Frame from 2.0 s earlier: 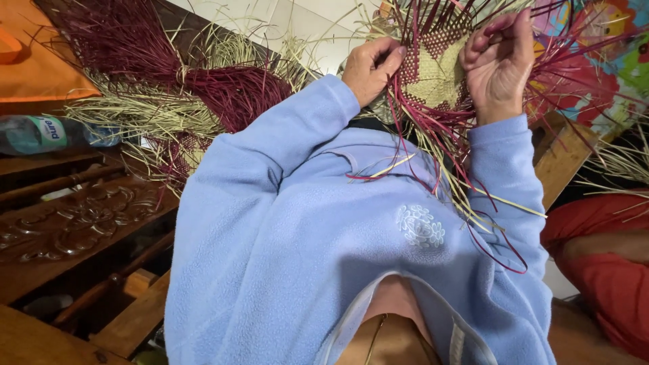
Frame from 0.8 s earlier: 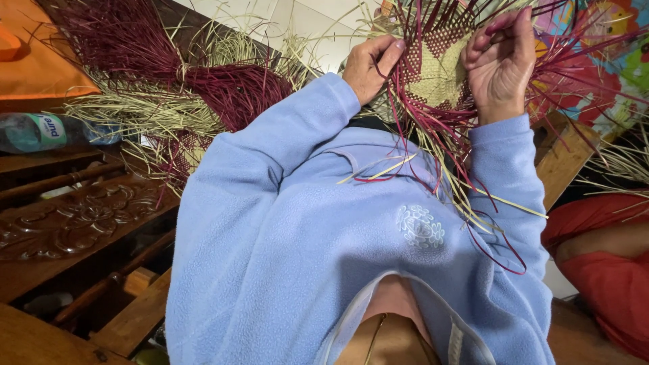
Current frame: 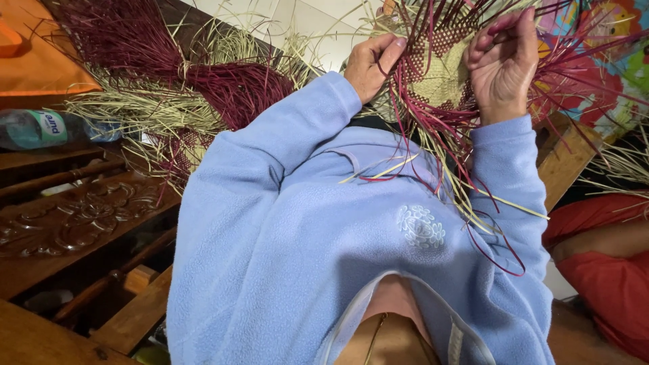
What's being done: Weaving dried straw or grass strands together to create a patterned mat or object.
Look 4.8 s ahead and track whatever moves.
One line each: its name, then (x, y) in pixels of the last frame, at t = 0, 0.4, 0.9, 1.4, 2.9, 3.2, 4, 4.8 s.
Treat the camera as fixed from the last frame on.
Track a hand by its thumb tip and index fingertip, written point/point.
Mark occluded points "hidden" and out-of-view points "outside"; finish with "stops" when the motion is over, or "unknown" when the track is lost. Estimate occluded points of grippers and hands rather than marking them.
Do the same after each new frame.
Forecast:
left hand: (403, 42)/(385, 64) (399, 45)/(401, 58) (400, 46)/(401, 58) (399, 45)/(400, 59) (398, 50)/(385, 67) (397, 49)/(385, 67) (392, 71)/(399, 66) (393, 60)/(407, 56)
right hand: (530, 12)/(497, 31) (529, 13)/(496, 31) (530, 13)/(497, 31) (530, 13)/(500, 28) (402, 83)/(403, 69) (403, 81)/(404, 67) (401, 79)/(406, 64) (419, 80)/(409, 59)

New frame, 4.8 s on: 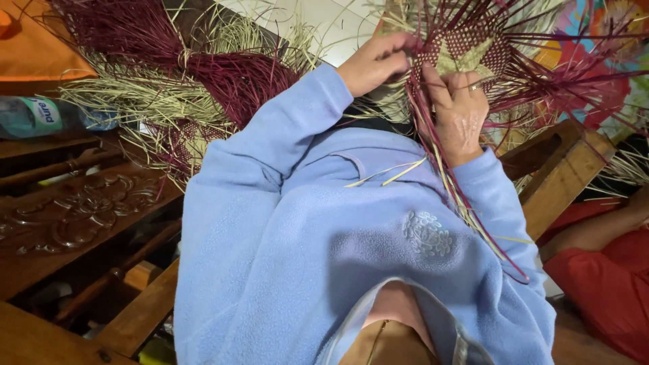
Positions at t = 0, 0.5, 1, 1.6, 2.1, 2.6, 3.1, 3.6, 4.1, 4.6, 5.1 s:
left hand: (407, 61)/(422, 57) (386, 59)/(383, 61) (367, 13)/(369, 13) (406, 64)/(409, 59) (411, 70)/(422, 69) (413, 59)/(423, 54) (420, 64)/(422, 46) (413, 65)/(418, 60) (419, 64)/(424, 55) (418, 68)/(422, 54) (412, 57)/(411, 55)
right hand: (433, 83)/(426, 63) (420, 85)/(422, 65) (417, 84)/(420, 66) (421, 84)/(424, 66) (438, 79)/(427, 64) (423, 77)/(423, 65) (420, 68)/(418, 60) (410, 65)/(416, 72) (416, 76)/(424, 74) (423, 73)/(422, 63) (416, 85)/(422, 92)

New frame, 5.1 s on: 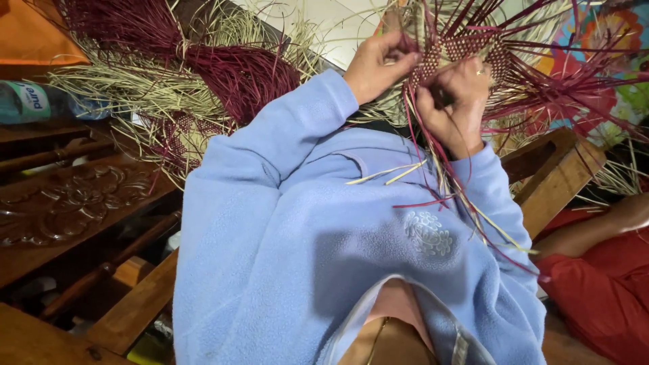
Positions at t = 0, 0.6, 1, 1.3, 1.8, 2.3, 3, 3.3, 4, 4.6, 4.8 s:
woven straw mat with star pattern: (461, 63) (459, 73) (464, 73) (461, 67) (463, 64) (463, 65) (464, 68) (466, 69) (466, 72) (513, 145) (456, 101)
left hand: (418, 58)/(417, 56) (419, 67)/(411, 72) (423, 48)/(394, 70) (428, 60)/(402, 74) (423, 62)/(400, 73) (416, 85)/(400, 83) (405, 87)/(395, 86) (404, 89)/(394, 86) (440, 77)/(434, 83) (501, 129)/(477, 123) (454, 90)/(431, 92)
right hand: (422, 86)/(428, 93) (493, 205)/(486, 204) (513, 108)/(459, 149) (429, 95)/(449, 76) (432, 110)/(435, 109) (403, 111)/(408, 100) (408, 109)/(421, 87) (409, 107)/(421, 88) (426, 115)/(432, 84) (461, 219)/(459, 210) (470, 219)/(483, 227)

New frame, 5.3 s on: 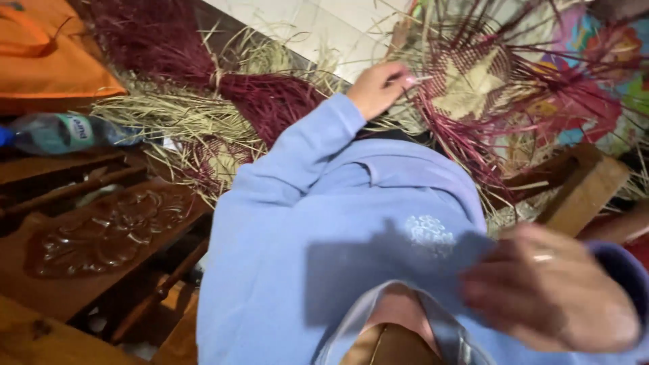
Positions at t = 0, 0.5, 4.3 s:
long pale straw bundle: (177, 116) (177, 116) (199, 111)
single maroon straw strand: (511, 222) (534, 247) (469, 242)
left hand: (413, 81)/(414, 75) (364, 79)/(364, 82) (312, 88)/(285, 50)
right hand: (488, 318)/(473, 299) outside/(416, 339) (405, 149)/(413, 145)

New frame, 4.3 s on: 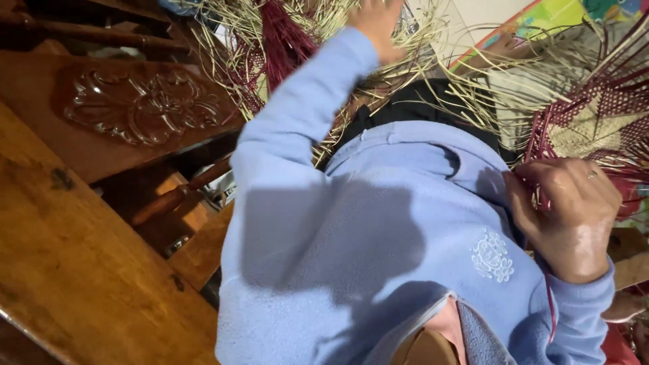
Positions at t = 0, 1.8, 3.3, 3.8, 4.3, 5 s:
tied maroon straw bundle: (279, 30) (279, 76) (298, 74) outside stops
long pale straw bundle: (324, 22) (301, 26) (209, 47) (218, 32) stops
loose pale straw bundle: (411, 41) (375, 47) hidden (314, 23) (313, 31) (356, 2)
single maroon straw strand: (550, 294) (449, 224) stops
left hand: (405, 54)/outside (296, 25)/(278, 2) (415, 60)/(407, 50) (464, 71)/(460, 67) (395, 61)/(402, 45) (367, 34)/(352, 3)
right hand: (507, 170)/(521, 171) (398, 65)/(390, 10) unknown

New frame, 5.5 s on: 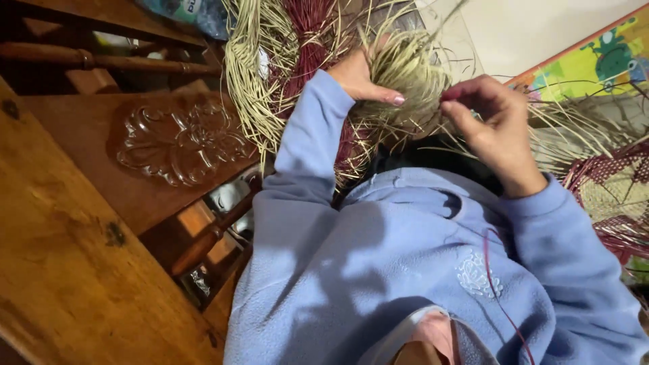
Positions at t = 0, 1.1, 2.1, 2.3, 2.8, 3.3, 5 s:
loose pale straw bundle: (406, 71) (416, 96) (407, 92) (404, 94) (427, 102) (455, 152) (455, 152)
single pale straw strand: (442, 101) (482, 49) (487, 56) (588, 52) hidden hidden hidden
left hand: (399, 103)/(390, 33) (414, 108)/(384, 66) (389, 99)/(387, 78) (387, 101)/(385, 75) (429, 89)/(406, 80) outside outside
right hand: (442, 103)/(445, 97) (492, 53)/(495, 45) (503, 46)/(501, 44) outside outside outside outside

